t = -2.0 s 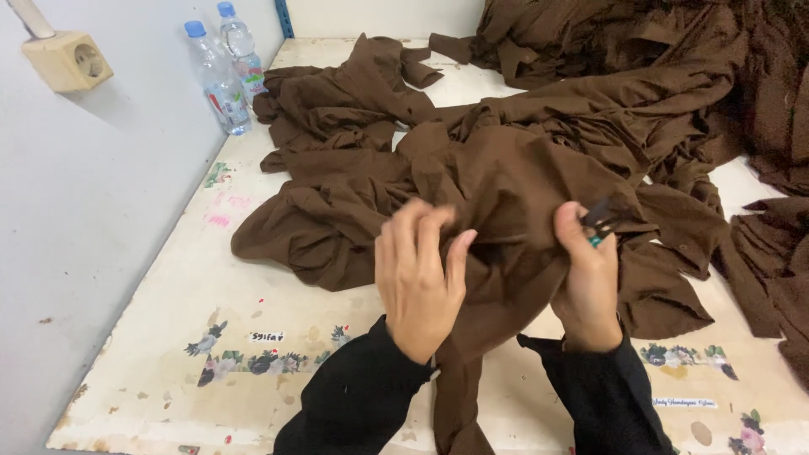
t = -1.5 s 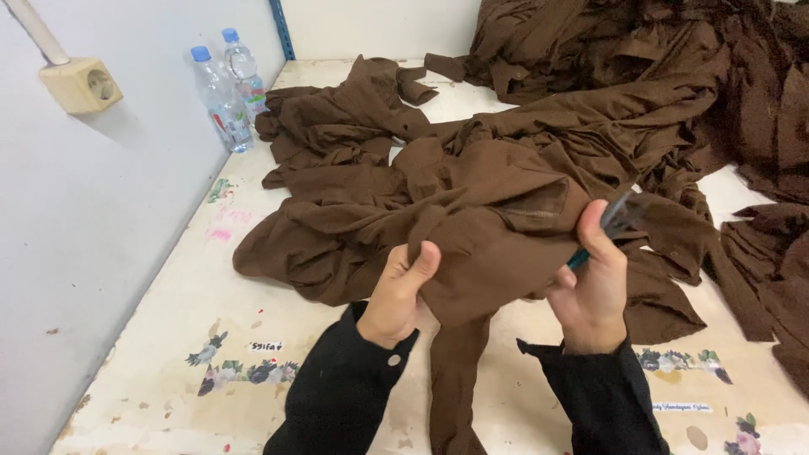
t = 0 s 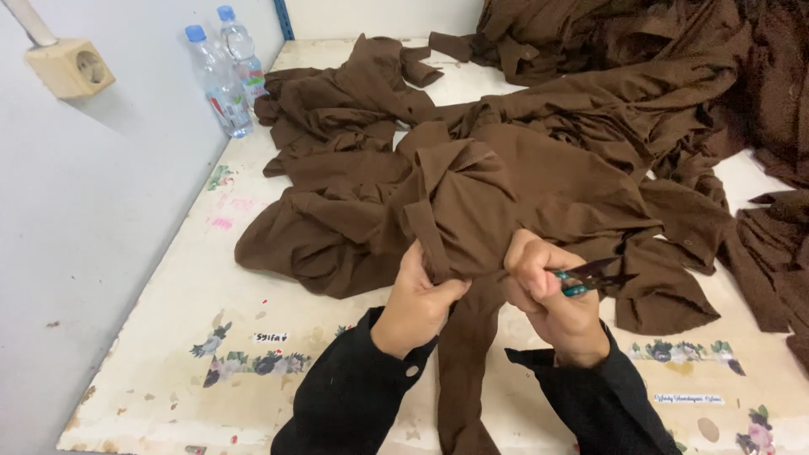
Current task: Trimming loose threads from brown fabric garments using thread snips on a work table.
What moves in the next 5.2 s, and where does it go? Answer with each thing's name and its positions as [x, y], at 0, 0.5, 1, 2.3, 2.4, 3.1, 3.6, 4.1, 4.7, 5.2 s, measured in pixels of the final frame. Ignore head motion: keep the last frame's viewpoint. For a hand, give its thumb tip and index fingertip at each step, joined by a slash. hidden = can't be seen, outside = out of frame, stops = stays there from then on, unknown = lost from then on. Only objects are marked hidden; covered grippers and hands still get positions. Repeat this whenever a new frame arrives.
black and teal thread snips: [584, 278] [594, 201] [531, 236] [522, 310] [509, 329] [519, 302] [513, 305] [513, 293] [497, 308] [498, 306]
left hand: [468, 281]/[468, 243] [460, 287]/[449, 218] [424, 227]/[459, 218] [461, 308]/[475, 303] [459, 304]/[474, 312] [467, 301]/[472, 283] [465, 300]/[471, 298] [464, 307]/[468, 308] stops
right hand: [541, 271]/[533, 294] [559, 180]/[545, 188] [523, 206]/[509, 223] [484, 299]/[487, 285] [470, 303]/[470, 290] [484, 302]/[484, 309] [474, 300]/[475, 301] [499, 293]/[488, 276] [479, 311]/[474, 298] [480, 308]/[478, 296]

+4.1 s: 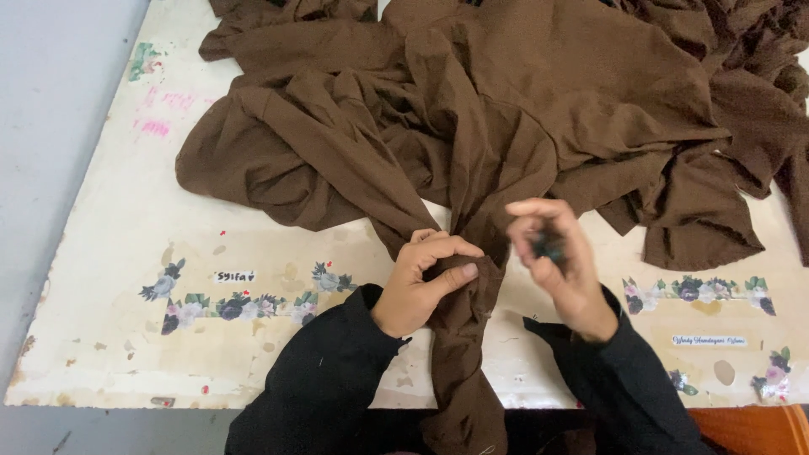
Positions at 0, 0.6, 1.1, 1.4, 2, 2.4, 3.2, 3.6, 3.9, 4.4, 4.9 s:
black and teal thread snips: [547, 246] [526, 269] [527, 268] [522, 267] [539, 267] [522, 263] [535, 276] [529, 262] [576, 263] [534, 282] [541, 264]
left hand: [478, 265]/[483, 264] [476, 264]/[483, 267] [476, 262]/[483, 268] [477, 261]/[481, 270] [474, 255]/[477, 262] [475, 256]/[476, 270] [477, 250]/[463, 254] [503, 270]/[490, 257] [492, 262]/[492, 269] [483, 257]/[486, 273] [491, 264]/[488, 275]
right hand: [529, 247]/[513, 218] [500, 272]/[493, 253] [502, 271]/[499, 252] [496, 266]/[494, 251] [512, 284]/[520, 244] [494, 266]/[495, 246] [502, 253]/[501, 262] [482, 251]/[490, 256] [542, 238]/[522, 259] [479, 273]/[491, 250] [516, 242]/[511, 259]

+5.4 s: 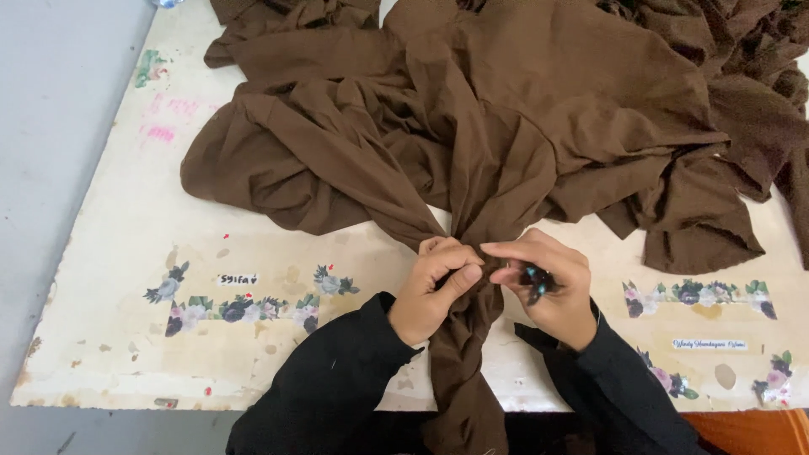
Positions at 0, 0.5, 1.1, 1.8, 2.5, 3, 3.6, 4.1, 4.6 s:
black and teal thread snips: [536, 282] [523, 294] [522, 261] [519, 261] [563, 249] [532, 243] [584, 215] [632, 185] [463, 245]
brown long-sleeved shirt: [463, 154] [462, 159] [458, 158] [462, 156] [474, 151] [467, 164] [473, 173] [494, 164] [472, 153]
left hand: [479, 264]/[477, 288] [484, 263]/[474, 286] [478, 256]/[468, 275] [484, 258]/[470, 266] [461, 246]/[464, 247] [408, 224]/[424, 225] [465, 265]/[461, 260] [438, 292]/[453, 218] [435, 241]/[456, 205]
right hand: [487, 266]/[487, 254] [495, 259]/[489, 261] [493, 261]/[498, 238] [492, 257]/[494, 247] [532, 221]/[523, 239] [487, 253]/[498, 242] [547, 211]/[533, 217] [589, 217]/[586, 176] [459, 247]/[445, 225]

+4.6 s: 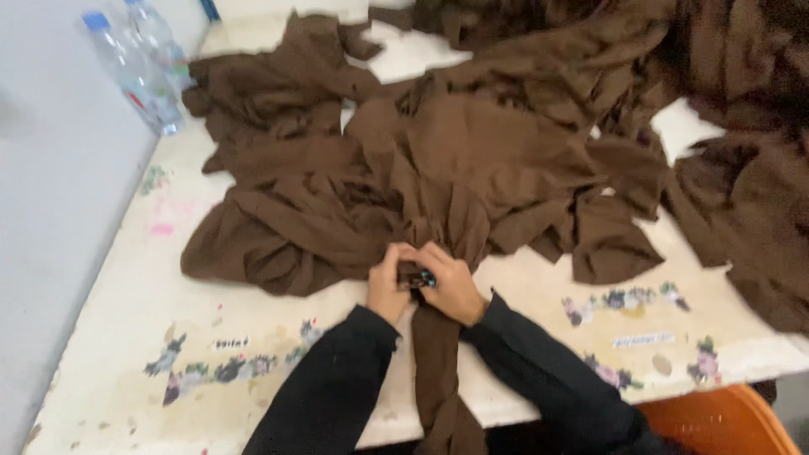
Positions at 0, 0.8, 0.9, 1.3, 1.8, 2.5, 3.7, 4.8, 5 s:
black and teal thread snips: [421, 278] [428, 286] [441, 272] [457, 258] [437, 286] [446, 268] [566, 270] [666, 267] [512, 268]
brown long-sleeved shirt: [417, 209] [411, 211] [412, 214] [407, 209] [408, 208] [403, 217] [394, 223] [403, 329] [415, 327]
left hand: [402, 283]/[413, 250] [366, 258]/[370, 234] [384, 264]/[395, 246] [375, 248]/[389, 244] [409, 267]/[401, 272] [417, 272]/[408, 281] [262, 339]/[249, 345] [175, 368]/[166, 334] [375, 333]/[366, 292]
right hand: [419, 282]/[404, 263] [446, 278]/[415, 266] [444, 268]/[421, 258] [441, 252]/[433, 251] [430, 277]/[414, 272] [419, 270]/[418, 268] [548, 302]/[553, 278] [641, 244]/[639, 239] [523, 274]/[477, 245]

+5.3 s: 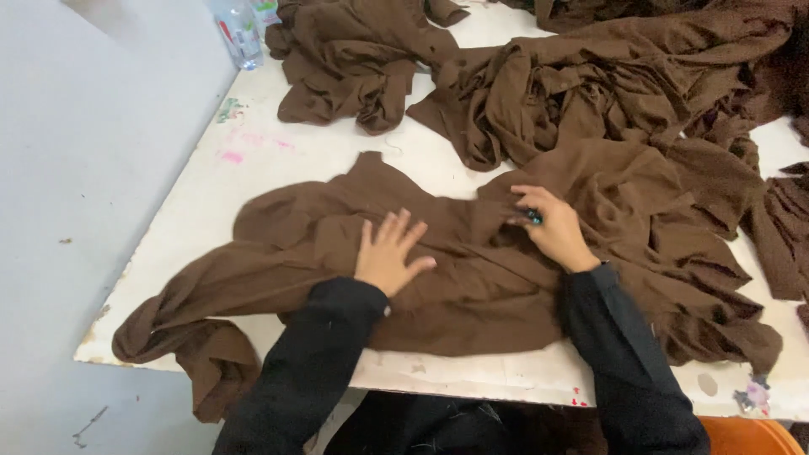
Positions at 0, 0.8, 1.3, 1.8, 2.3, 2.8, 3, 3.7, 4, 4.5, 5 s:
black and teal thread snips: [528, 217] [514, 197] [508, 195] [519, 245] [511, 262] [514, 291] [512, 239] [541, 233] [537, 248] [522, 255] [480, 242]
brown long-sleeved shirt: [468, 263] [455, 246] [453, 246] [459, 252] [461, 246] [459, 246] [458, 245] [464, 250] [462, 247] [463, 250] [454, 245]
left hand: [433, 260]/[420, 225] [436, 230]/[439, 211] [453, 228]/[448, 218] [479, 238]/[472, 236] [491, 250]/[484, 247] [475, 234]/[470, 243] [477, 231]/[472, 238] [472, 231]/[464, 241] [455, 217]/[450, 232] [453, 214]/[447, 231] [446, 212]/[440, 230]
right hand: [517, 223]/[514, 212] [479, 203]/[472, 171] [469, 197]/[468, 194] [480, 236]/[482, 221] [489, 230]/[481, 228] [480, 273]/[488, 270] [490, 247]/[505, 218] [520, 226]/[531, 209] [497, 235]/[503, 226] [503, 235]/[497, 258] [470, 246]/[474, 233]

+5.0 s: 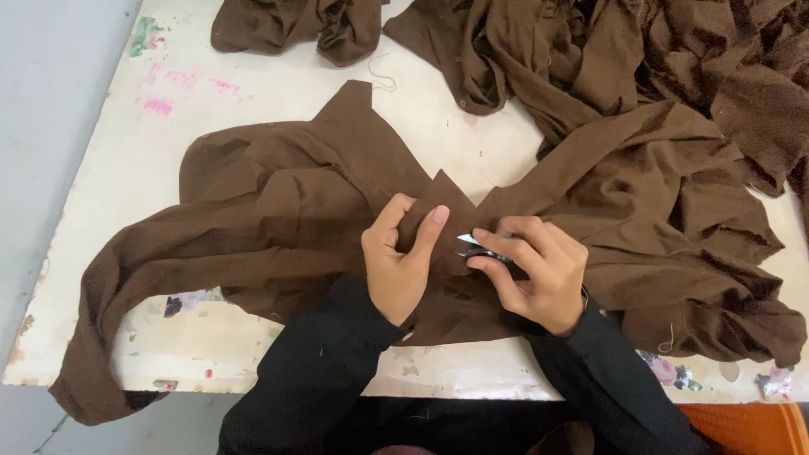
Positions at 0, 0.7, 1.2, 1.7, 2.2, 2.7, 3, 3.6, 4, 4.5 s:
black and teal thread snips: [487, 248] [484, 316] [555, 241] [711, 200] [731, 233] [658, 269] [675, 238] [573, 232] [593, 243] [622, 270]
brown long-sleeved shirt: [453, 255] [459, 252] [466, 260] [481, 262] [491, 303] [463, 297] [461, 297] [468, 301] [461, 301] [465, 313]
left hand: [440, 208]/[433, 233] [445, 210]/[439, 231] [470, 230]/[460, 235] [423, 174]/[429, 193] [494, 145]/[506, 196] [412, 117]/[438, 180] [405, 126]/[428, 190] [414, 150]/[447, 198] [405, 142]/[436, 200] [419, 137]/[428, 214]
right hand: [473, 253]/[478, 234] [461, 304]/[462, 290] [526, 233]/[535, 186] [695, 171]/[671, 187] [661, 178]/[683, 143] [592, 252]/[574, 263] [637, 297]/[625, 157] [567, 224]/[565, 205] [545, 245]/[561, 195] [528, 209]/[541, 194]

